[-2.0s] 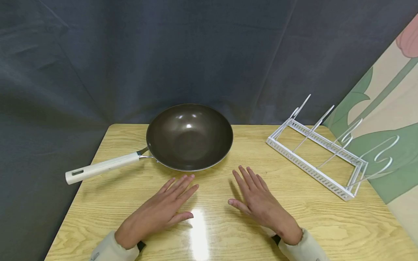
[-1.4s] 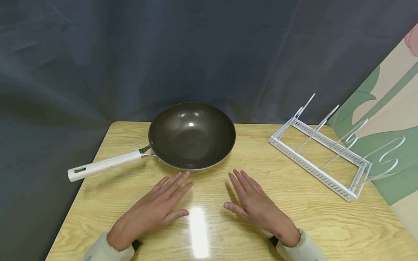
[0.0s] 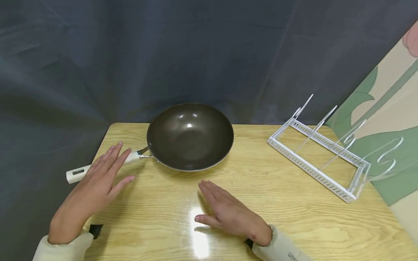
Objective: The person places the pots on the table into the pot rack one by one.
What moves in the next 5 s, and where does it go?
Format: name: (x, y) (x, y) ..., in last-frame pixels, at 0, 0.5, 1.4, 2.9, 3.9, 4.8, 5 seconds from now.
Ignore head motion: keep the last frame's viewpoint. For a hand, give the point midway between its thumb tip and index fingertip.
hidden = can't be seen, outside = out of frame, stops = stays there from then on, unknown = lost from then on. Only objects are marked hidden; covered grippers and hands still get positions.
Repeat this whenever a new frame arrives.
wok with white handle: (190, 138) (190, 138) (190, 138) (182, 136) (179, 137) (176, 137) (176, 138)
left hand: (137, 165) (128, 160) (123, 164) (135, 193) (158, 206) (183, 216) (186, 219)

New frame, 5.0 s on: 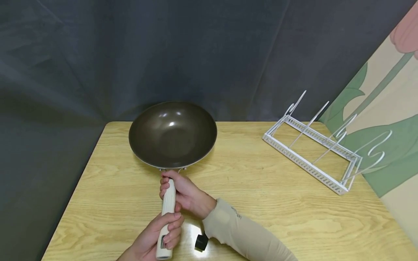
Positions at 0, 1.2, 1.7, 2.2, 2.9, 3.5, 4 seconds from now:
wok with white handle: (172, 135) (186, 118) (206, 111) (231, 98) (273, 75) (297, 69) (314, 68)
left hand: (183, 214) (191, 224) (202, 218) (213, 211) (237, 192) (249, 177) (256, 170)
right hand: (167, 175) (175, 178) (190, 172) (206, 166) (238, 151) (251, 140) (259, 136)

